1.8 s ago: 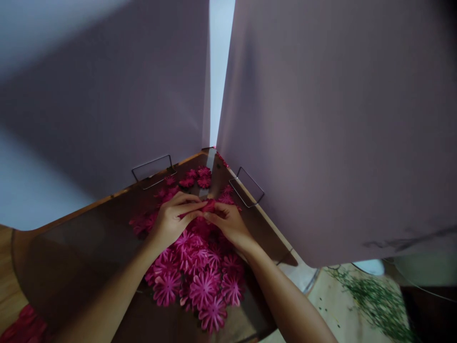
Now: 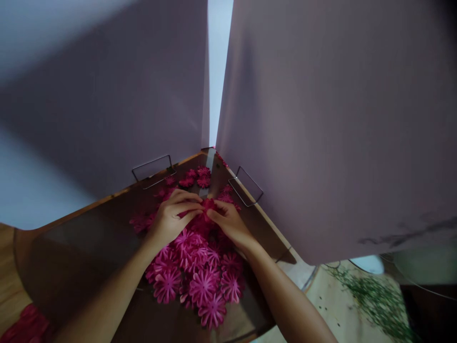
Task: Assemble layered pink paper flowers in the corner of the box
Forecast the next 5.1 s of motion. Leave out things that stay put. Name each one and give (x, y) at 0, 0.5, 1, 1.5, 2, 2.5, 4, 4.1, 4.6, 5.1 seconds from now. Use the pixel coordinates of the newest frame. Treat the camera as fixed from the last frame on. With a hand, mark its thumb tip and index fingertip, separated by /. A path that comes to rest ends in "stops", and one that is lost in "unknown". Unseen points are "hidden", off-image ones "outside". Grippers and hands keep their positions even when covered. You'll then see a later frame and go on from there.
left hand: (199, 209)/(204, 209) (187, 196)/(190, 197) (198, 211)/(203, 200) (201, 213)/(209, 205) (201, 211)/(206, 213) (199, 209)/(204, 209) (198, 212)/(205, 205) (198, 211)/(204, 207) (202, 215)/(207, 213) (203, 214)/(206, 215)
right hand: (206, 210)/(205, 215) (211, 204)/(208, 211) (208, 206)/(206, 210) (202, 213)/(204, 217) (207, 218)/(206, 218) (209, 216)/(205, 218) (202, 213)/(205, 217) (202, 214)/(205, 217) (206, 220)/(209, 219) (207, 222)/(210, 219)

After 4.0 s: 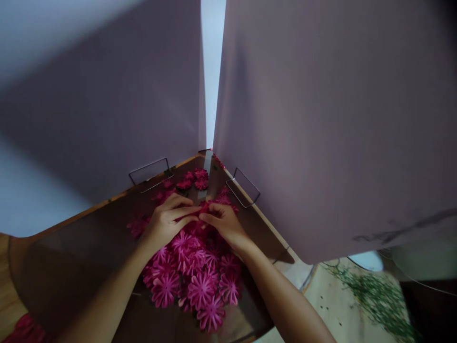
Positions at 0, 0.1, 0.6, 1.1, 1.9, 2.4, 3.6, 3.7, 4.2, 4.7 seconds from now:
left hand: (195, 215)/(202, 207) (195, 213)/(201, 210) (199, 217)/(204, 215) (200, 216)/(203, 217) (187, 206)/(188, 208) (186, 221)/(195, 212) (197, 214)/(204, 204) stops
right hand: (199, 215)/(202, 219) (199, 216)/(203, 220) (203, 222)/(207, 221) (204, 224)/(208, 221) (207, 211)/(209, 216) (212, 203)/(209, 205) (202, 211)/(198, 213) (201, 212)/(199, 214) (201, 213)/(201, 214) (203, 209)/(199, 214)

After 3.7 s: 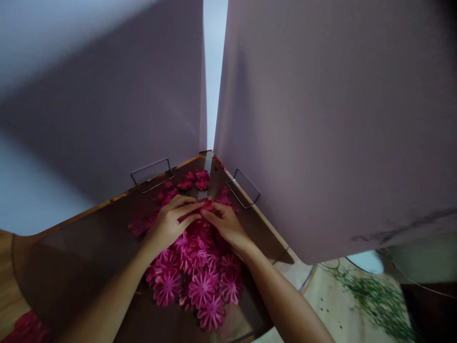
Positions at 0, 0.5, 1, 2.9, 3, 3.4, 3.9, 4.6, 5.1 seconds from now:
left hand: (198, 214)/(204, 204) (199, 213)/(203, 205) (197, 212)/(205, 207) (199, 215)/(206, 210) (199, 216)/(206, 212) (198, 215)/(204, 214) (199, 216)/(203, 213) (191, 217)/(198, 210) (196, 214)/(202, 206)

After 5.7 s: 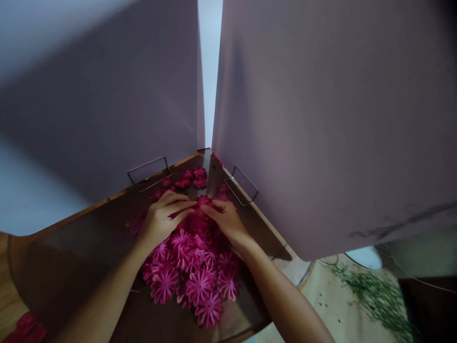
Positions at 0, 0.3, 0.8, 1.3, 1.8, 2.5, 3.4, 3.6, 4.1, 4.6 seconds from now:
stack of pink paper flower layers: (201, 205) (201, 206) (200, 208) (194, 206) (198, 205) (197, 210) (200, 207) (200, 209) (200, 211) (194, 212)
left hand: (191, 209)/(197, 203) (195, 212)/(201, 205) (197, 213)/(200, 205) (195, 203)/(194, 199) (199, 210)/(199, 210) (196, 207)/(196, 203) (194, 210)/(197, 208) (193, 209)/(194, 213) (197, 207)/(195, 212) (195, 210)/(196, 209)
right hand: (202, 206)/(200, 213) (199, 210)/(199, 213) (198, 211)/(204, 215) (195, 215)/(196, 201) (201, 206)/(205, 208) (201, 210)/(200, 207) (197, 212)/(199, 216) (197, 216)/(194, 212) (193, 229)/(195, 200) (200, 214)/(202, 202)

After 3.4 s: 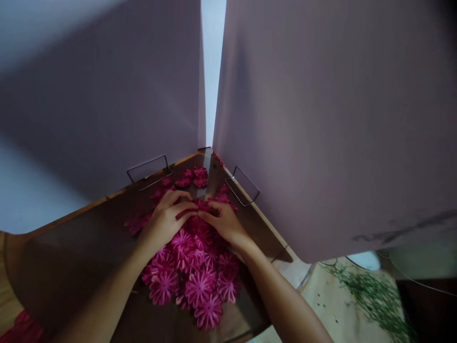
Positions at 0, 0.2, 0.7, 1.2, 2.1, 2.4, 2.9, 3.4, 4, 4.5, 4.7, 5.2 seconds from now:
pink paper flower layer: hidden hidden hidden hidden (169, 191) (181, 209) hidden hidden hidden hidden hidden hidden
left hand: (194, 210)/(197, 208) (193, 210)/(194, 213) (197, 207)/(195, 213) (195, 211)/(197, 209) (167, 191)/(166, 190) (178, 200)/(180, 194) (190, 206)/(189, 195) (186, 206)/(193, 206) (195, 210)/(203, 203) (195, 212)/(200, 204) (196, 211)/(199, 205) (193, 211)/(198, 209)
right hand: (198, 213)/(199, 216) (197, 216)/(194, 212) (193, 230)/(196, 200) (200, 215)/(202, 202) (203, 211)/(202, 198) (213, 203)/(211, 201) (201, 214)/(202, 195) (200, 210)/(201, 216) (198, 216)/(197, 223) (201, 213)/(206, 219) (199, 216)/(204, 220) (200, 217)/(200, 218)

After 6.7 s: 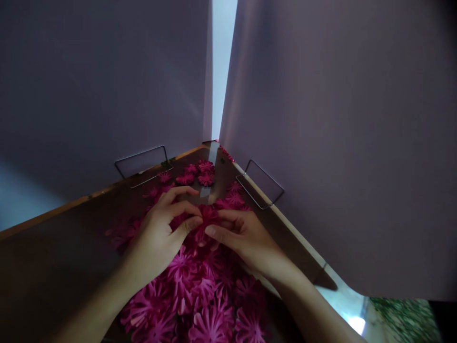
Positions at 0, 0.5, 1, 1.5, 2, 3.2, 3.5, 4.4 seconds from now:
stack of pink paper flower layers: (206, 222) (206, 217) (223, 205) (212, 214) (212, 219) (207, 215) (214, 211) (208, 219)
pink paper flower layer: hidden hidden (176, 217) (195, 271) stops
left hand: (200, 215)/(201, 222) (198, 208)/(195, 214) (167, 193)/(169, 206) (199, 218)/(208, 213) (208, 227)/(209, 222) (194, 206)/(192, 209) (172, 193)/(170, 190) (199, 214)/(194, 211)
right hand: (207, 231)/(198, 224) (213, 217)/(208, 225) (228, 202)/(227, 211) (214, 212)/(218, 224) (209, 228)/(220, 235) (213, 216)/(224, 226) (220, 209)/(227, 218) (211, 221)/(210, 222)

